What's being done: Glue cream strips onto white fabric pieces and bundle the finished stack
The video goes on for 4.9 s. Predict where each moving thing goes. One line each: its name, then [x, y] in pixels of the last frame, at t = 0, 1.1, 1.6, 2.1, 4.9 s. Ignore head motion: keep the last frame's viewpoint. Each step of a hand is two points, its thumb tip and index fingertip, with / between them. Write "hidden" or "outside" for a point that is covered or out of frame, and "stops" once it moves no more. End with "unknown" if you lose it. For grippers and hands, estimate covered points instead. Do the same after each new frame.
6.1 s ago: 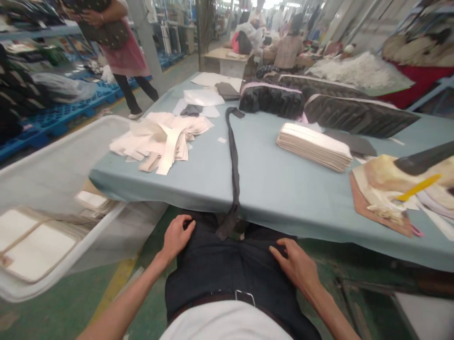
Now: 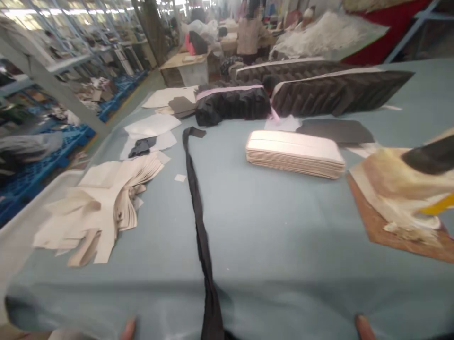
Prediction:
yellow-handled glue brush: [441, 205] [441, 205] [441, 205] hidden outside
white fabric panel with beige border: [294, 147] [285, 141] [288, 146] [283, 142] [221, 209]

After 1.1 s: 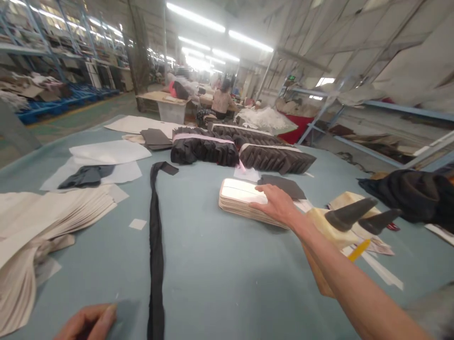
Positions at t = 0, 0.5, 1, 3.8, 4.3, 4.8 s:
yellow-handled glue brush: [358, 252] [358, 252] hidden [436, 286] [333, 287] [211, 287]
white fabric panel with beige border: [254, 194] [256, 197] [260, 193] [190, 272] [170, 284] [164, 293]
right hand: [251, 205]/[255, 194] [257, 214]/[264, 204] [254, 225]/[267, 205] [406, 265]/[407, 287] unknown

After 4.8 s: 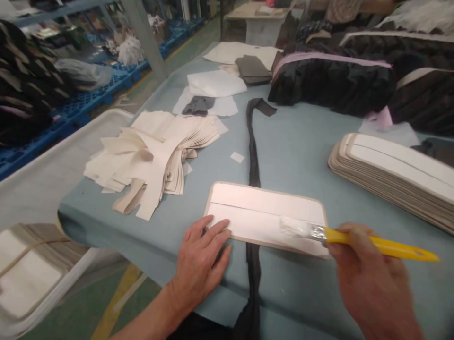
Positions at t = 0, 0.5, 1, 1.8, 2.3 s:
yellow-handled glue brush: [355, 241] [250, 206] [252, 207] [348, 227] [393, 237]
right hand: [348, 226]/[339, 234] [241, 197]/[242, 207] [242, 201]/[243, 208] [332, 216]/[331, 224] [375, 223]/[370, 232]

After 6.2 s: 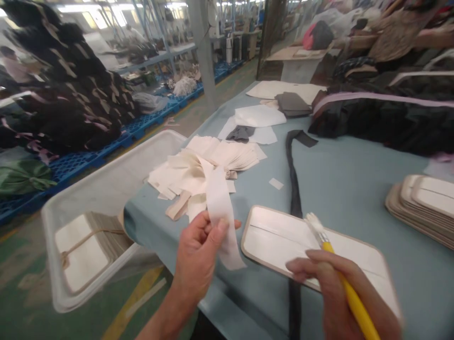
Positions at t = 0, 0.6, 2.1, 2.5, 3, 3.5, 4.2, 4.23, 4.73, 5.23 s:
yellow-handled glue brush: [339, 271] [351, 284] [281, 222] [281, 223] [327, 237] [363, 249] [385, 250] [387, 250] [404, 255] [413, 260]
cream fabric strip: [222, 215] [298, 261] [268, 235] [271, 238] [288, 240] [300, 242] [308, 241] [308, 241] [315, 242] [319, 243]
left hand: [226, 217]/[227, 220] outside [241, 231]/[244, 228] [251, 231]/[256, 226] [252, 229]/[256, 229] [251, 228]/[256, 223] [250, 230]/[256, 222] stops
right hand: [312, 258]/[302, 261] [311, 261]/[320, 272] [271, 227]/[271, 224] [272, 228]/[271, 225] [302, 240]/[315, 241] [334, 249]/[343, 249] [352, 250]/[361, 251] [354, 250]/[364, 251] [370, 255]/[382, 259] [375, 258]/[387, 261]

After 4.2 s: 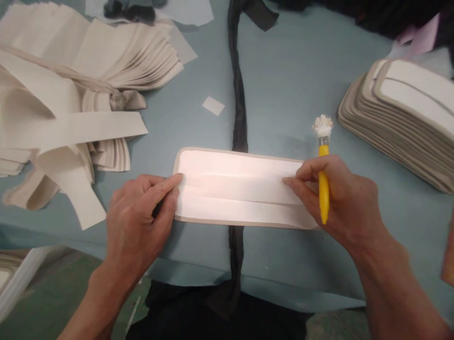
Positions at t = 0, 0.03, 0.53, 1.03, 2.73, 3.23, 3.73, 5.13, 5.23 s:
yellow-handled glue brush: [323, 170] [325, 169] [337, 169] [343, 171] outside outside outside [277, 191] [282, 193]
white fabric panel with beige border: [419, 92] [419, 92] [419, 92] [419, 92] outside [418, 107] [412, 148] [242, 197] [240, 195]
cream fabric strip: [243, 188] [243, 187] [252, 185] [257, 184] [264, 192] [264, 192] [264, 192] hidden hidden
right hand: [291, 179]/[300, 177] [293, 178]/[302, 176] [307, 177]/[316, 178] [311, 178]/[320, 178] outside [424, 131]/[440, 119] [386, 197]/[426, 170] [239, 223]/[252, 201] [245, 220]/[256, 201]

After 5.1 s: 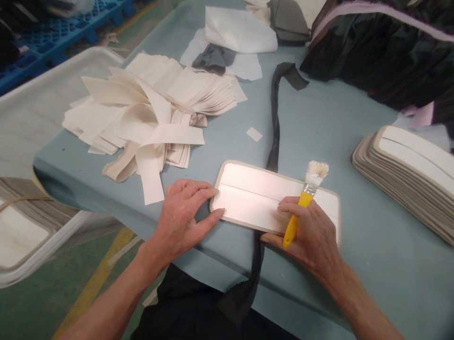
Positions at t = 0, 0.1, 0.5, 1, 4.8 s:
yellow-handled glue brush: [303, 205] [308, 206] [282, 208] [266, 196] [249, 222]
cream fabric strip: [149, 142] [149, 142] [149, 142] [149, 142] [182, 203]
left hand: [219, 206]/[217, 196] [218, 209]/[217, 196] [217, 208]/[218, 196] [218, 207]/[217, 196] [182, 220]/[198, 215]
right hand: [266, 226]/[279, 209] [273, 224]/[284, 210] [290, 196]/[267, 205] [266, 179]/[253, 195] [233, 219]/[219, 216]

